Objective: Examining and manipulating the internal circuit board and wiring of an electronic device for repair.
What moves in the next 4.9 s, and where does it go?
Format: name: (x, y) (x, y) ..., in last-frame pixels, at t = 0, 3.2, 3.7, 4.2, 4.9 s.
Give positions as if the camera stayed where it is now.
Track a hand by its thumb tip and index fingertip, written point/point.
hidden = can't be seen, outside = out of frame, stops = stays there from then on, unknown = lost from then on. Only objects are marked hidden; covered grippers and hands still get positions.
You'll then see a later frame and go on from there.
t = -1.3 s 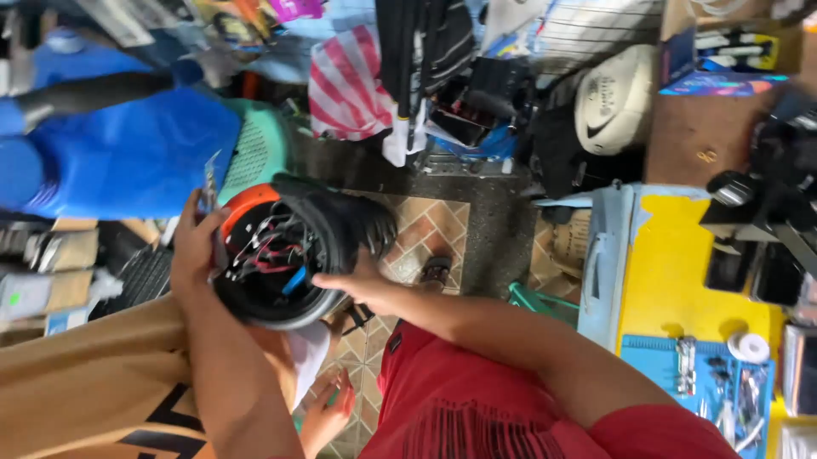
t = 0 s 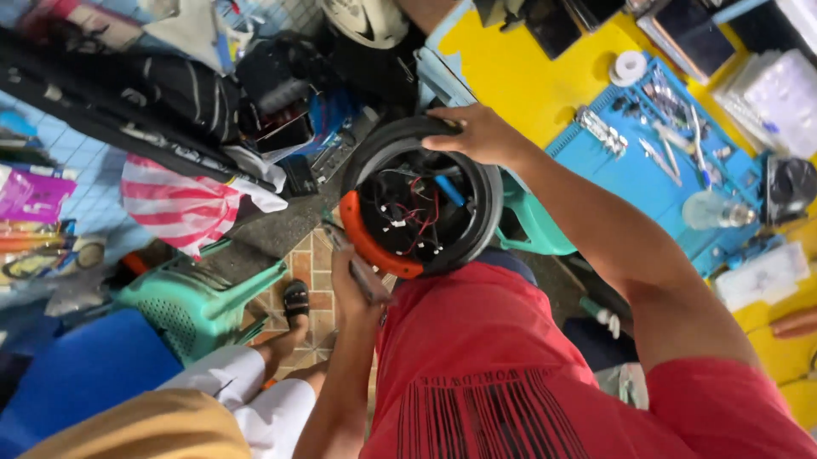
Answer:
round black device housing with orange handle: (421, 198) (451, 194) stops
long green circuit board: hidden (528, 170) (464, 210) (459, 214) (511, 174)
right hand: (421, 145)/(424, 117) (520, 181)/(527, 152) (473, 232)/(482, 185) (471, 237)/(476, 186) (519, 195)/(530, 156)

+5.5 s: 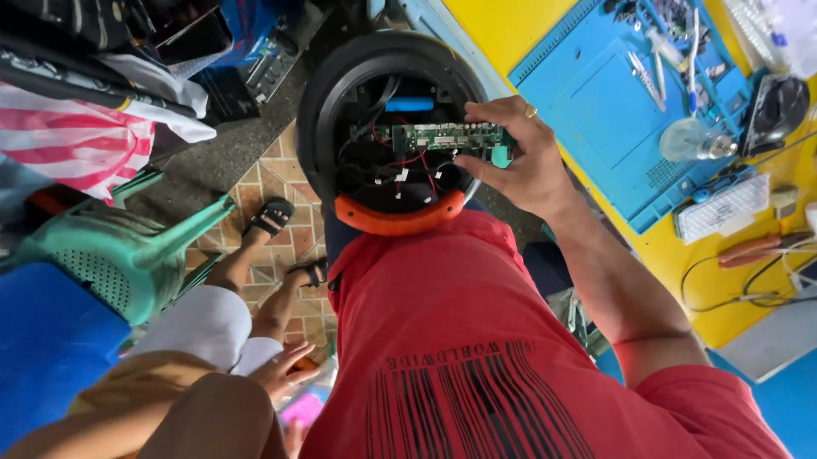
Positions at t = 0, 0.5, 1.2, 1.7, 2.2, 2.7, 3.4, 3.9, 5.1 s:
long green circuit board: (449, 136) (396, 150) (383, 154) (388, 171) (385, 155) (394, 124) (422, 116) (410, 122) (331, 106)
left hand: (331, 216)/(341, 197) (348, 138)/(376, 146) (333, 133)/(348, 200) (307, 125)/(354, 222) (304, 107)/(383, 144) (340, 118)/(362, 126) (333, 109)/(354, 112) (385, 120)/(407, 154) (316, 117)/(345, 117)
right hand: (458, 161)/(471, 106) (411, 174)/(416, 120) (461, 160)/(456, 124) (480, 175)/(477, 140) (460, 164)/(453, 120) (451, 135)/(445, 97) (458, 118)/(461, 95) (430, 122)/(435, 70) (479, 104)/(473, 105)

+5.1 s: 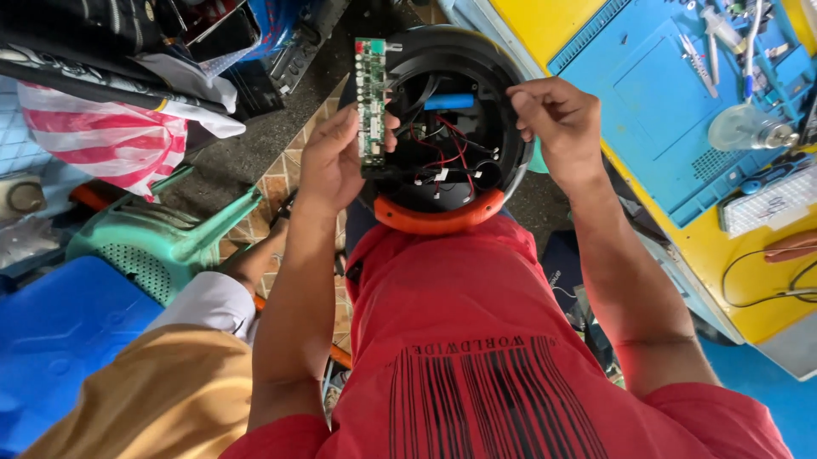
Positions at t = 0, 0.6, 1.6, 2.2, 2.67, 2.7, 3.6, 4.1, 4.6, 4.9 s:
long green circuit board: (370, 105) (376, 105) (392, 132) (393, 137) (417, 137) (420, 138) (469, 116) (460, 139) (438, 129) (430, 117)
left hand: (356, 117)/(384, 115) (355, 116)/(383, 116) (373, 126)/(397, 112) (375, 131)/(404, 119) (399, 138)/(420, 121) (402, 137)/(424, 122) (392, 158)/(399, 148) (393, 156)/(399, 147) (404, 144)/(421, 134) (397, 141)/(418, 127)
right hand: (521, 98)/(514, 98) (493, 222)/(508, 229) (512, 219)/(508, 240) (511, 146)/(540, 117) (540, 132)/(554, 122) (530, 134)/(546, 117) (508, 126)/(525, 98) (499, 137)/(513, 98) (473, 126)/(482, 81) (477, 127)/(496, 85)

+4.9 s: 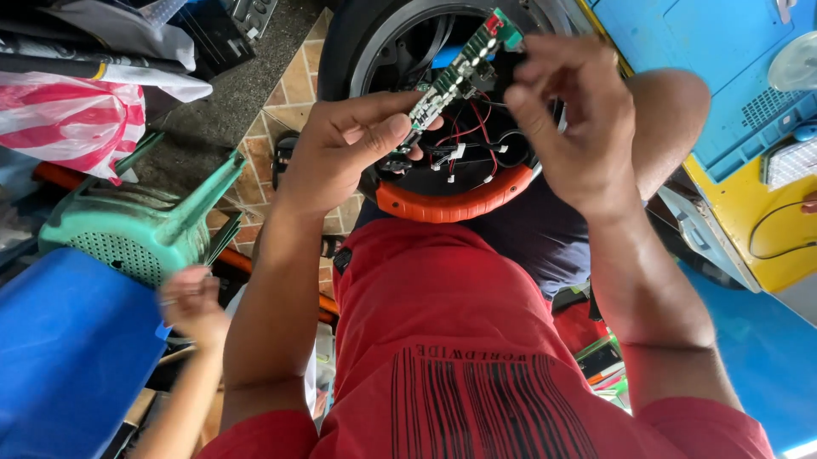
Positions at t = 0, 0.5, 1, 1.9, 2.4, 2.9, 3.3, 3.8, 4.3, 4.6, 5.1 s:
long green circuit board: (447, 87) (422, 79) (441, 109) (431, 103) (443, 114) (454, 118) (451, 112) (396, 112) (371, 102) (336, 115) (427, 134)
ribbon cable with wide white connector: (457, 152) (459, 150) (465, 148) (466, 132) (442, 140) (436, 144) (437, 141) (450, 136) (456, 137) (459, 137) (453, 143)
left hand: (405, 125)/(430, 100) (396, 128)/(412, 92) (417, 144)/(434, 115) (397, 139)/(425, 111) (404, 149)/(425, 118) (409, 149)/(433, 122) (411, 148)/(432, 119) (378, 126)/(402, 95) (384, 168)/(374, 121) (320, 116)/(340, 79) (449, 91)/(459, 103)
right hand: (511, 97)/(541, 35) (462, 163)/(459, 136) (465, 151)/(466, 143) (470, 137)/(458, 126) (454, 155)/(471, 108) (447, 156)/(489, 129) (446, 152)/(491, 126) (462, 149)/(492, 128) (466, 149)/(491, 128) (467, 149)/(491, 121) (459, 150)/(497, 117)

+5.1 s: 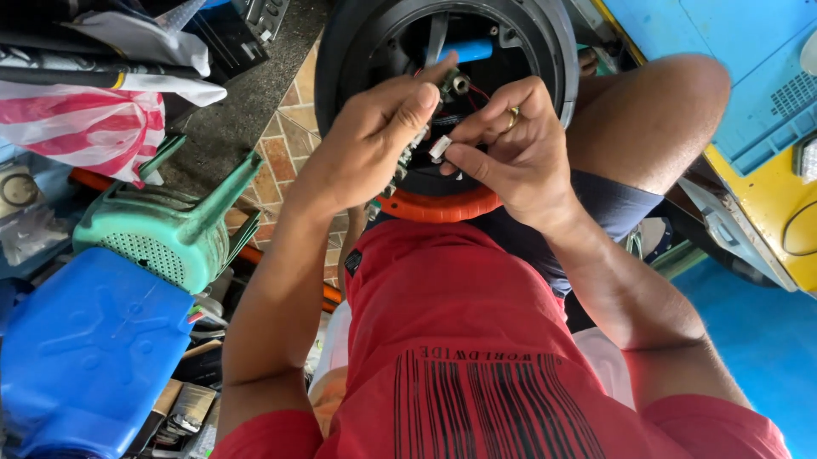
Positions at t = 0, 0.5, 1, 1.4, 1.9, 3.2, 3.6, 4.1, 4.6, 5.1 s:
long green circuit board: (415, 138) (441, 141) (444, 133) (444, 126) (443, 122) (434, 162) stops
left hand: (433, 95)/(449, 105) (448, 100)/(469, 64) (446, 97)/(471, 64) (440, 97)/(467, 65) (435, 94)/(462, 63) (428, 159)/(440, 133) (427, 165)/(438, 135) (429, 164)/(440, 136) stops
right hand: (451, 152)/(487, 118) (449, 153)/(490, 119) (450, 149)/(497, 120) (443, 146)/(497, 122) (442, 144)/(495, 121) (448, 164)/(454, 157) stops

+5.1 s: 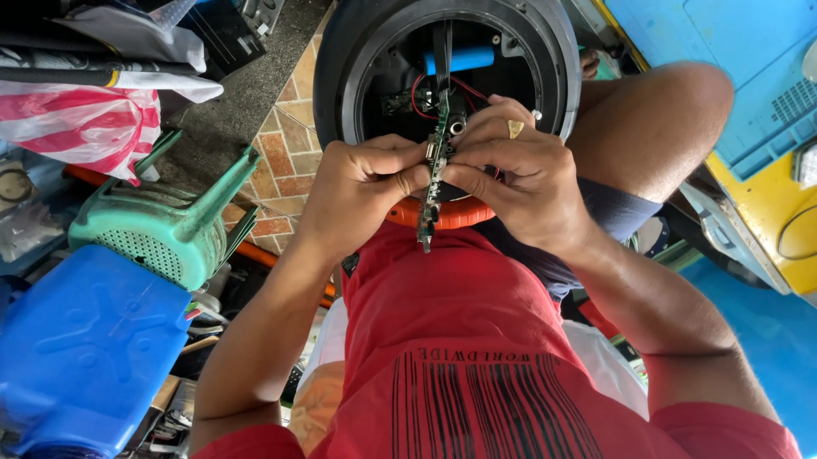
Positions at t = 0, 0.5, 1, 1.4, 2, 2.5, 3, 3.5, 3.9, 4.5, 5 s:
long green circuit board: (434, 173) (453, 129) (464, 153) (458, 153) (440, 146) (395, 180) (420, 193) (425, 201) stops
wire with small white connector: hidden hidden hidden hidden hidden (489, 185) (466, 182) (456, 213) (450, 219) (444, 214) (449, 212)
left hand: (430, 171)/(442, 145) (432, 159)/(437, 123) (441, 168)/(459, 144) (447, 177)/(455, 149) (442, 166)/(444, 145) (395, 182)/(397, 136) (421, 194)/(420, 154) (418, 205)/(420, 165) (420, 214)/(414, 168) (424, 217)/(410, 166) (431, 221)/(422, 165)
right hand: (441, 175)/(450, 170) (471, 147)/(466, 147) (468, 159)/(471, 143) (460, 171)/(465, 150) (452, 158)/(449, 134) (496, 155)/(513, 159) (448, 201)/(459, 194) (487, 188)/(466, 200) (473, 189)/(457, 207) (456, 203)/(453, 209) (455, 202)/(458, 203)

